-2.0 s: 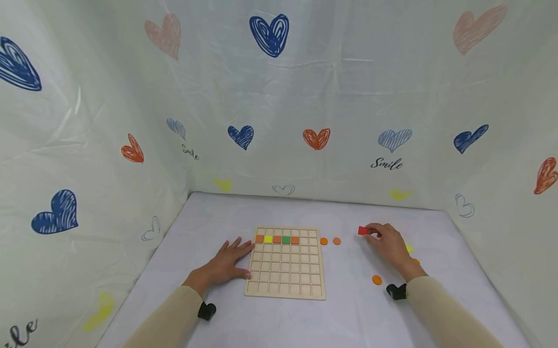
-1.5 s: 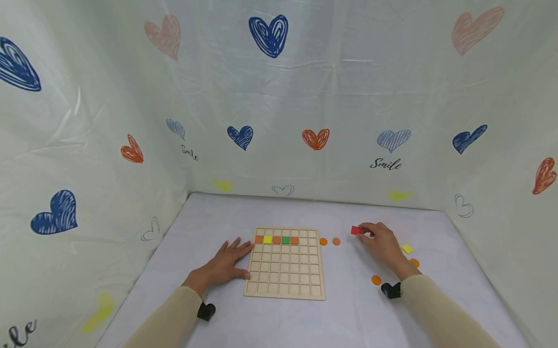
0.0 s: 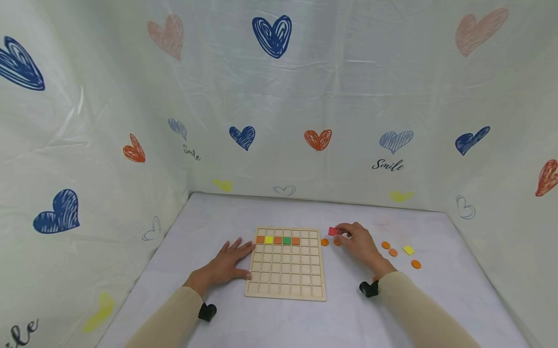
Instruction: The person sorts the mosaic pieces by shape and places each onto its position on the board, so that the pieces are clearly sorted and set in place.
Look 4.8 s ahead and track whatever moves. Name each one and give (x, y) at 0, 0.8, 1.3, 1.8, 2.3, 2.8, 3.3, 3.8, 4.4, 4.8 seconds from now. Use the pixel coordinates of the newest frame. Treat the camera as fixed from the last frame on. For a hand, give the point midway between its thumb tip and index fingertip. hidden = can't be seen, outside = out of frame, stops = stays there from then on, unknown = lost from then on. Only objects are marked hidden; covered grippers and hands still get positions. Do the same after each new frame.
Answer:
red square tile: (333, 231) (322, 233) (316, 235) (310, 237) (306, 238) stops
right hand: (334, 235) (323, 237) (316, 239) (311, 240) (305, 241) (304, 241) (305, 243) (305, 242) (305, 244) (315, 235)

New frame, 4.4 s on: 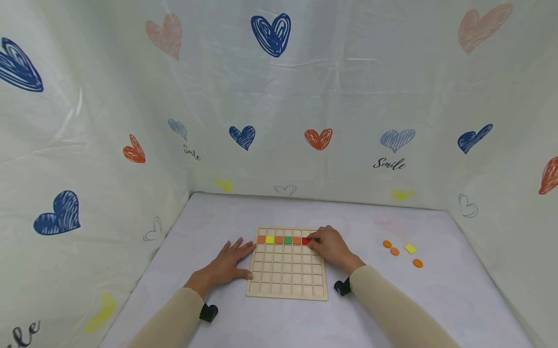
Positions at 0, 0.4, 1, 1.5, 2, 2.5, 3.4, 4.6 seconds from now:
yellow square tile: (411, 248) (411, 248) (411, 248) (411, 248) (411, 248) (406, 248) (390, 239) (340, 230)
right hand: (306, 243) (316, 235) (379, 227) (415, 246) (416, 253) (413, 252) (394, 243) (342, 234)

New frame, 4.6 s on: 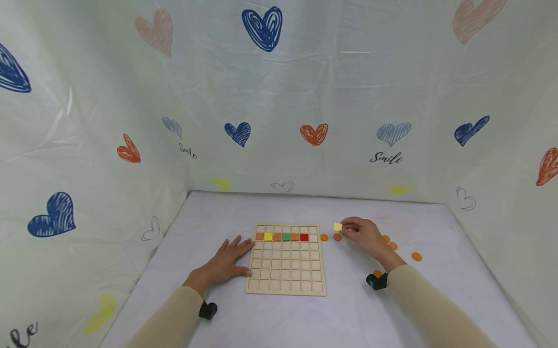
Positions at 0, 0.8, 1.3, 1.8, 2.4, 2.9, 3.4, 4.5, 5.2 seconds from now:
yellow square tile: (337, 226) (320, 230) (314, 234) stops
right hand: (340, 230) (321, 233) (314, 238) (313, 240) (314, 240) (314, 240) (320, 232) (322, 239) (322, 234)

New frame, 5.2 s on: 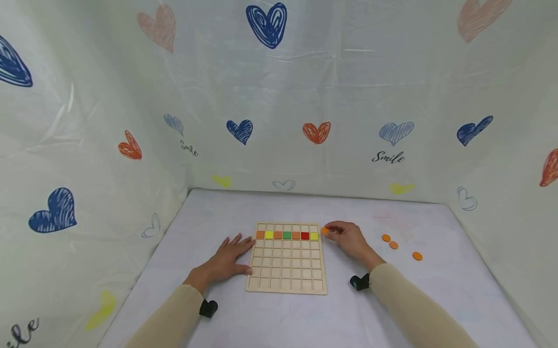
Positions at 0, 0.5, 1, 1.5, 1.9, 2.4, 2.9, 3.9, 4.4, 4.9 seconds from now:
orange round piece: (325, 231) (314, 229) (302, 229) (287, 230) (274, 235) (262, 240) (260, 241) stops
right hand: (323, 233) (311, 232) (300, 231) (284, 233) (269, 237) (258, 242) (256, 244) (258, 240) (283, 230) (324, 225)

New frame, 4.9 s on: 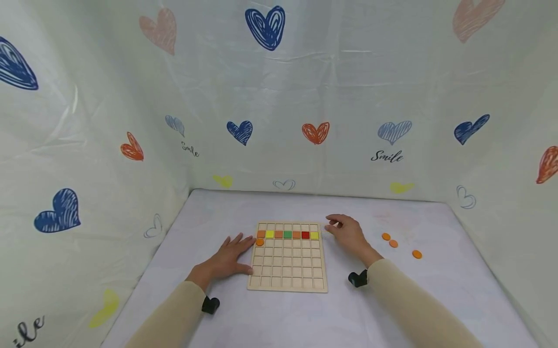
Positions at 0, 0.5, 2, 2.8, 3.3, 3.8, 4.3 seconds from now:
pale orange round piece: (338, 234) (338, 234) (335, 225) (317, 223) (304, 222) (292, 225) (277, 232)
right hand: (324, 224) (340, 232) (333, 226) (315, 224) (301, 224) (288, 226) (272, 233)

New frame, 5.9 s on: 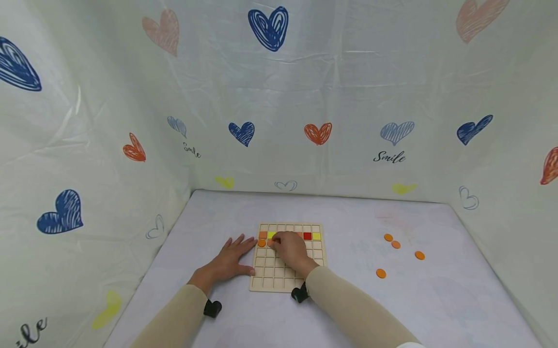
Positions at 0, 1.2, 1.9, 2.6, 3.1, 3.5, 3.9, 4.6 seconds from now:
orange round piece: (381, 274) (381, 274) (381, 274) (381, 274) (381, 273) (382, 259) (372, 243) (348, 230)
right hand: (267, 245) (300, 236) (370, 257) (381, 277) (379, 277) (381, 262) (371, 245) (347, 233)

